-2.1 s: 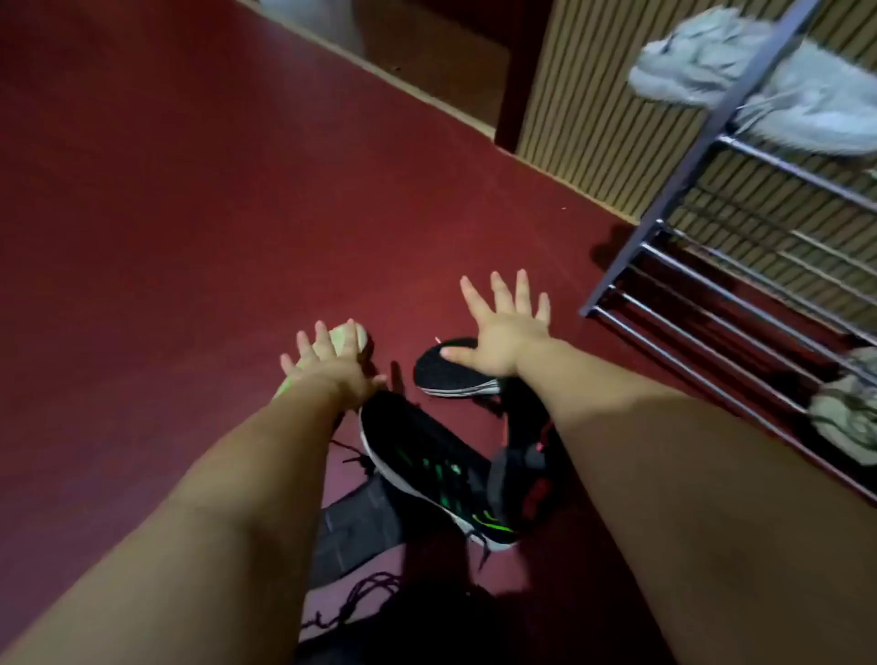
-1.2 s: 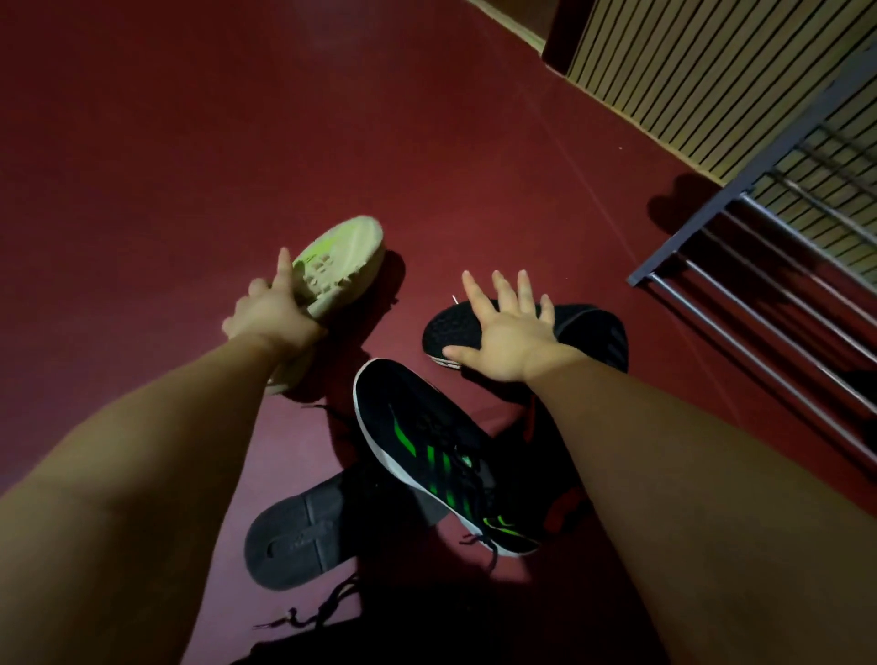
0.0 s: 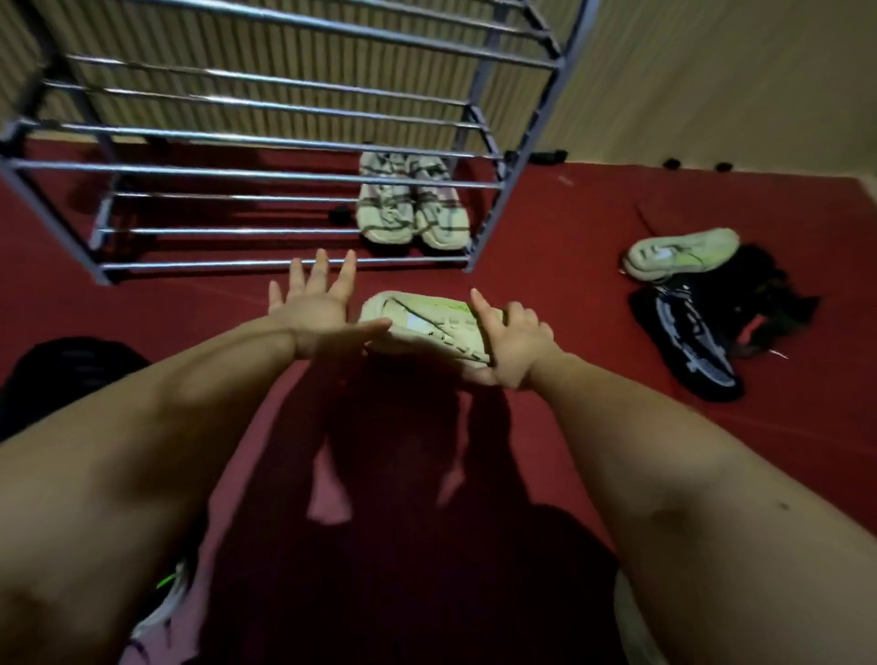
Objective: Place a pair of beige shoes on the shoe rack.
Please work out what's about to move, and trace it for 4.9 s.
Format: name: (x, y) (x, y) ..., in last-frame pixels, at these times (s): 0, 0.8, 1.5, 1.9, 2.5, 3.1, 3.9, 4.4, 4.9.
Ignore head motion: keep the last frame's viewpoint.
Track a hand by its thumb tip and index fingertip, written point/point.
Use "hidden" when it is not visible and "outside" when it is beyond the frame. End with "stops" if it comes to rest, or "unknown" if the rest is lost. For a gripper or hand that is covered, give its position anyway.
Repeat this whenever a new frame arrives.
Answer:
beige sneaker with lime stripe: (436, 330) (495, 323) (495, 323) (495, 323) (495, 323) (495, 323) (495, 323) (495, 323) (493, 378)
beige sneaker with lime stripe and loose lace: (681, 254) (681, 254) (681, 254) (683, 251) (624, 261) (632, 241) (510, 308) (437, 407) (452, 422)
left hand: (393, 322)/(354, 247) (577, 288)/(541, 240) (594, 327)/(551, 283) (593, 328)/(548, 284) (591, 327)/(549, 283) (582, 333)/(550, 286) (418, 327)/(381, 275) (379, 376)/(333, 341) (458, 417)/(412, 371)
right hand: (460, 375)/(474, 287) (594, 313)/(610, 272) (640, 275)/(636, 236) (636, 269)/(634, 240) (615, 284)/(602, 232) (611, 268)/(623, 205) (491, 338)/(512, 271) (410, 414)/(442, 355) (496, 372)/(509, 344)

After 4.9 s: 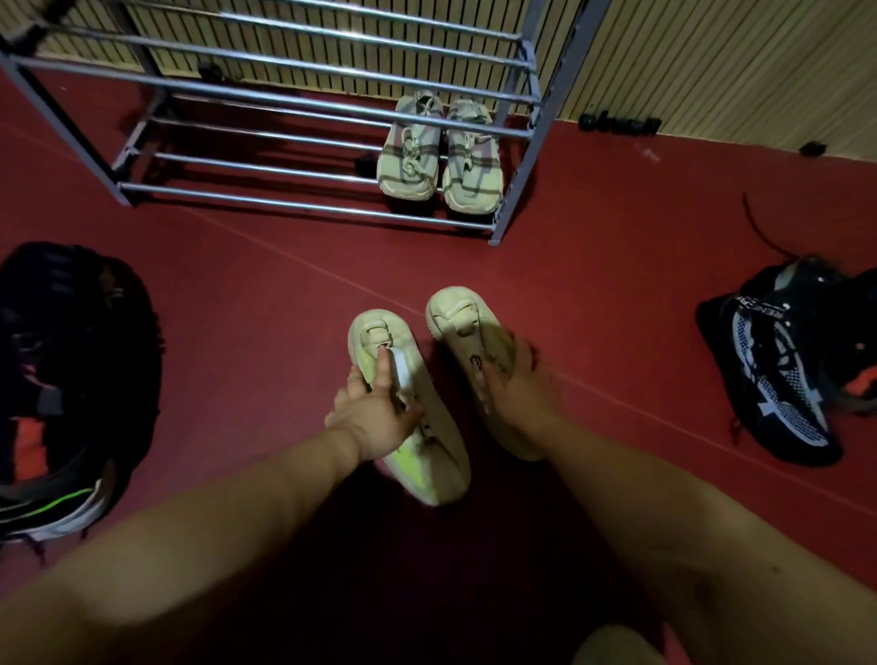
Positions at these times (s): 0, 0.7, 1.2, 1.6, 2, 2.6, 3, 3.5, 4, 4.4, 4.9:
beige sneaker with lime stripe: (485, 367) (458, 374) (458, 368) (464, 349) (466, 344) (463, 304) (465, 238) (476, 124) outside outside outside
beige sneaker with lime stripe and loose lace: (408, 404) (394, 375) (393, 368) (384, 339) (382, 324) (380, 320) (347, 254) (323, 113) outside outside outside
left hand: (422, 402)/(384, 340) (411, 357)/(380, 301) (420, 470)/(389, 353) (416, 426)/(394, 335) (407, 393)/(371, 311) (406, 353)/(357, 288) (390, 320)/(312, 231) (388, 244)/(286, 122) (421, 7)/outside outside outside
right hand: (485, 360)/(515, 333) (460, 397)/(485, 346) (434, 445)/(476, 359) (452, 413)/(488, 342) (431, 412)/(494, 343) (437, 361)/(505, 295) (439, 320)/(517, 231) (440, 241)/(542, 127) (485, 5)/outside outside outside

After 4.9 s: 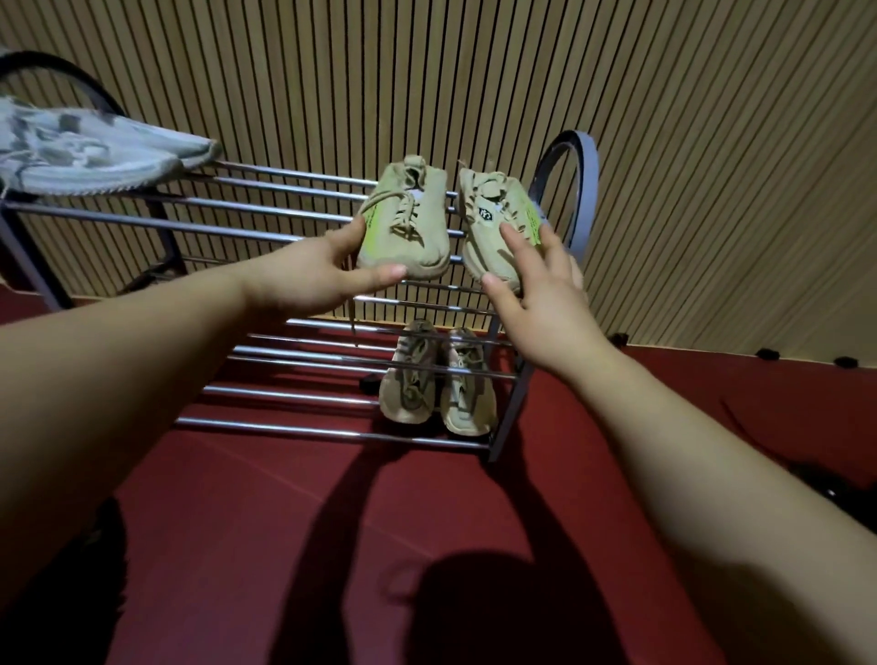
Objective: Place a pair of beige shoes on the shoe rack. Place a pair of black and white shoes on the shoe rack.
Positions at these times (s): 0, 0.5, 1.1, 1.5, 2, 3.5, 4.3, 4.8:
beige sneaker with lime stripe and loose lace: (406, 219) (435, 207) (433, 209) hidden hidden hidden hidden hidden
black and white patterned sneaker: (832, 636) (832, 636) (832, 636) (832, 636) (832, 636) (385, 577) (389, 561) (389, 561)
left hand: (412, 270)/(390, 211) (438, 250)/(409, 187) (428, 255)/(374, 190) (494, 466)/(437, 411) (616, 663)/(569, 562) outside outside outside
right hand: (482, 269)/(502, 216) (484, 249)/(500, 228) (483, 276)/(506, 224) (590, 479)/(622, 420) (798, 663)/(869, 606) (346, 656)/(408, 574) outside outside

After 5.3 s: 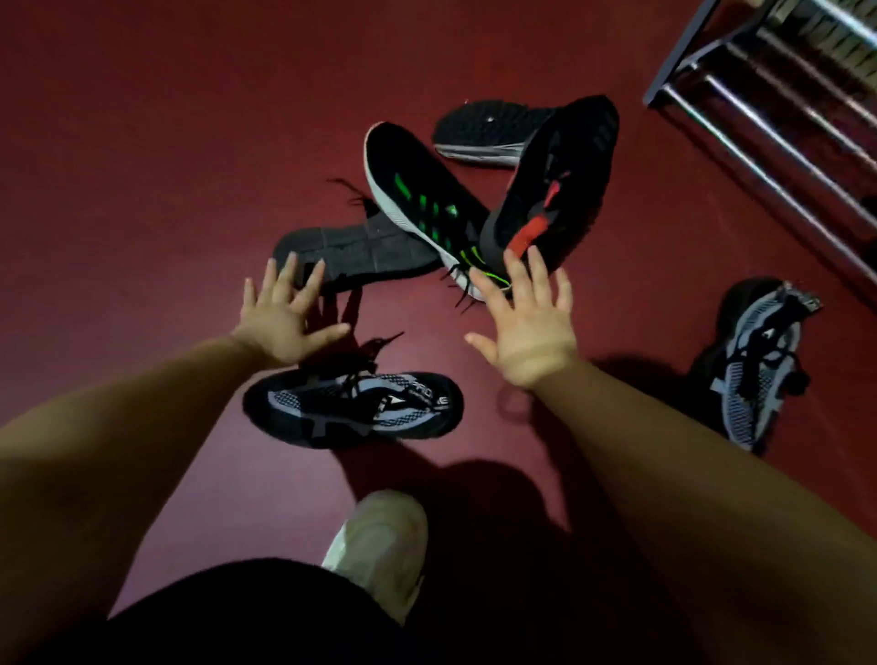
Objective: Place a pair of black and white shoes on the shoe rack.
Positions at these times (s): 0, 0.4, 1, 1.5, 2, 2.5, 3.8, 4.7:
black and white patterned sneaker: (756, 363) (756, 363) (756, 363) (756, 363) (756, 363) (756, 363) (823, 421) outside
black and white patterned sneaker: (355, 407) (356, 408) (420, 384) (496, 391) (504, 380) (537, 372) (724, 355) (804, 331)
left hand: (358, 332)/(324, 265) (367, 409)/(385, 331) (417, 434)/(443, 348) (477, 338)/(466, 297) (421, 394)/(435, 325) (422, 394)/(435, 323) (769, 442)/(763, 343) (864, 416)/(876, 314)
right hand: (465, 329)/(472, 263) (419, 388)/(423, 343) (524, 387)/(534, 337) (501, 386)/(559, 353) (455, 382)/(528, 332) (483, 399)/(556, 346) (790, 460)/outside outside

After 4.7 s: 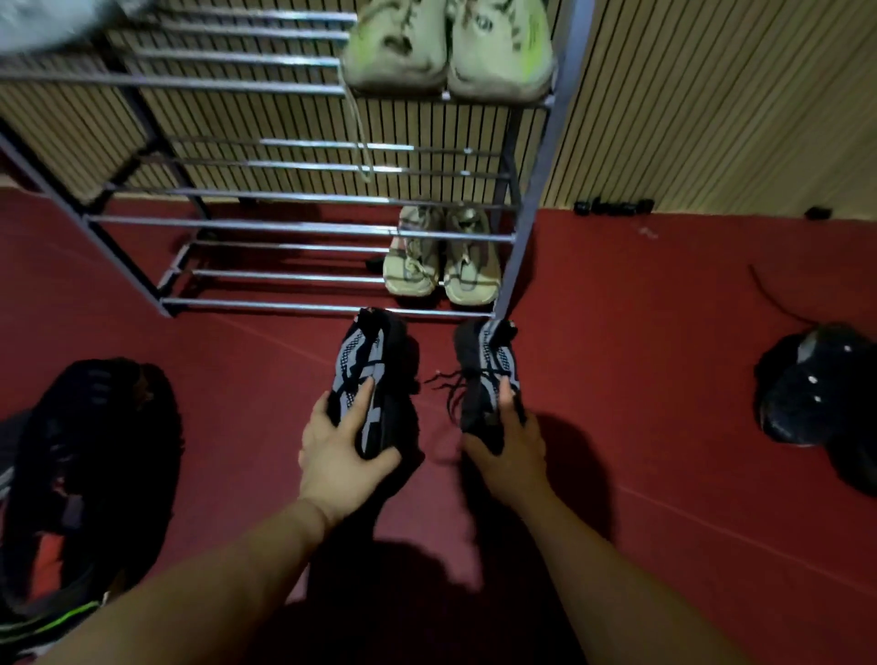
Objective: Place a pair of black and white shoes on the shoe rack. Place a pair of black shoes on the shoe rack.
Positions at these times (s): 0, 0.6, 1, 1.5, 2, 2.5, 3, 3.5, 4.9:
black and white patterned sneaker: (489, 384) (537, 270) (454, 130) outside (302, 25) (313, 29) (322, 36) (322, 36) hidden
black and white patterned sneaker: (370, 391) (377, 293) (275, 153) (223, 6) (259, 70) (259, 56) (245, 44) (245, 44) hidden
black shoe with red heel tab: (79, 487) (79, 487) (79, 487) (79, 487) (79, 487) (79, 487) (79, 487) (79, 487) (276, 479)
left hand: (399, 448)/(359, 369) (409, 403)/(365, 298) (328, 257)/(239, 130) (184, 5)/outside (182, 96)/(172, 17) (189, 87)/(187, 24) (177, 139)/(83, 26) (108, 430)/(45, 391) (356, 440)/(352, 377)
right hand: (459, 430)/(510, 374) (468, 353)/(549, 286) (377, 252)/(463, 139) outside (217, 70)/outside (230, 52)/(253, 8) (235, 187)/(226, 84) (223, 411)/(238, 342) (434, 435)/(458, 383)

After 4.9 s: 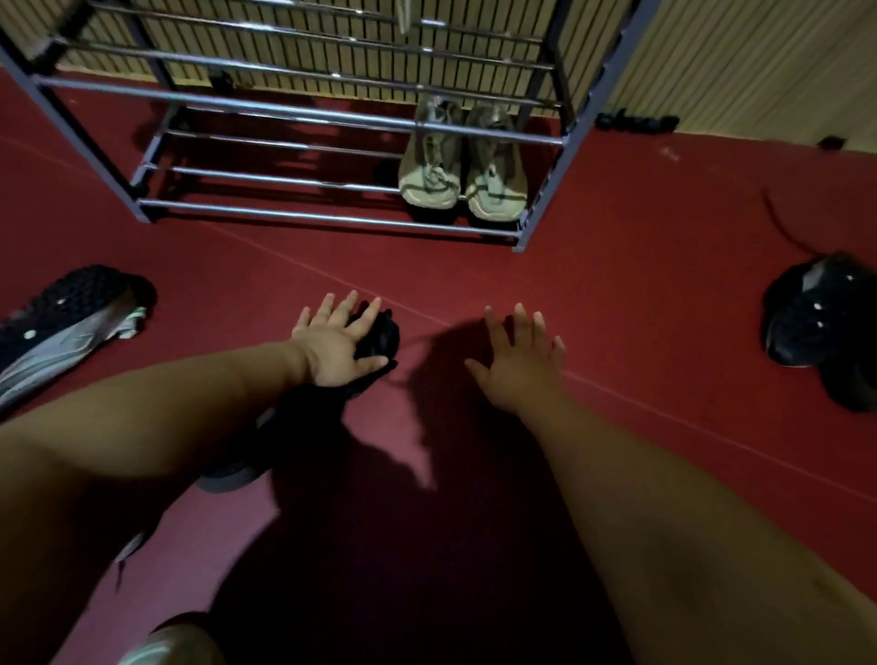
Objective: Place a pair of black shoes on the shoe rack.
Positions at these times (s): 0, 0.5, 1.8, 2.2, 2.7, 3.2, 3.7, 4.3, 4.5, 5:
black shoe with red heel tab: (295, 400) hidden hidden hidden (304, 347) (304, 347) (304, 347) (301, 371) (305, 371) (331, 365)
black shoe with red heel tab: hidden outside outside outside (805, 347) (649, 309) (517, 356) (509, 352) (518, 368) (516, 379)
left hand: (387, 359)/(377, 295) (557, 335)/(558, 274) (710, 391)/(659, 330) (704, 397)/(662, 333) (598, 391)/(585, 319) (460, 368)/(427, 288) (383, 416)/(334, 325) (365, 400)/(322, 312) (362, 400)/(324, 309) (376, 392)/(366, 295)
right hand: (468, 355)/(492, 302) (626, 321)/(670, 276) (831, 377)/outside (819, 367)/outside (766, 349)/(867, 365) (619, 342)/(702, 299) (542, 398)/(536, 306) (513, 388)/(504, 307) (521, 356)/(466, 345) (556, 334)/(541, 280)

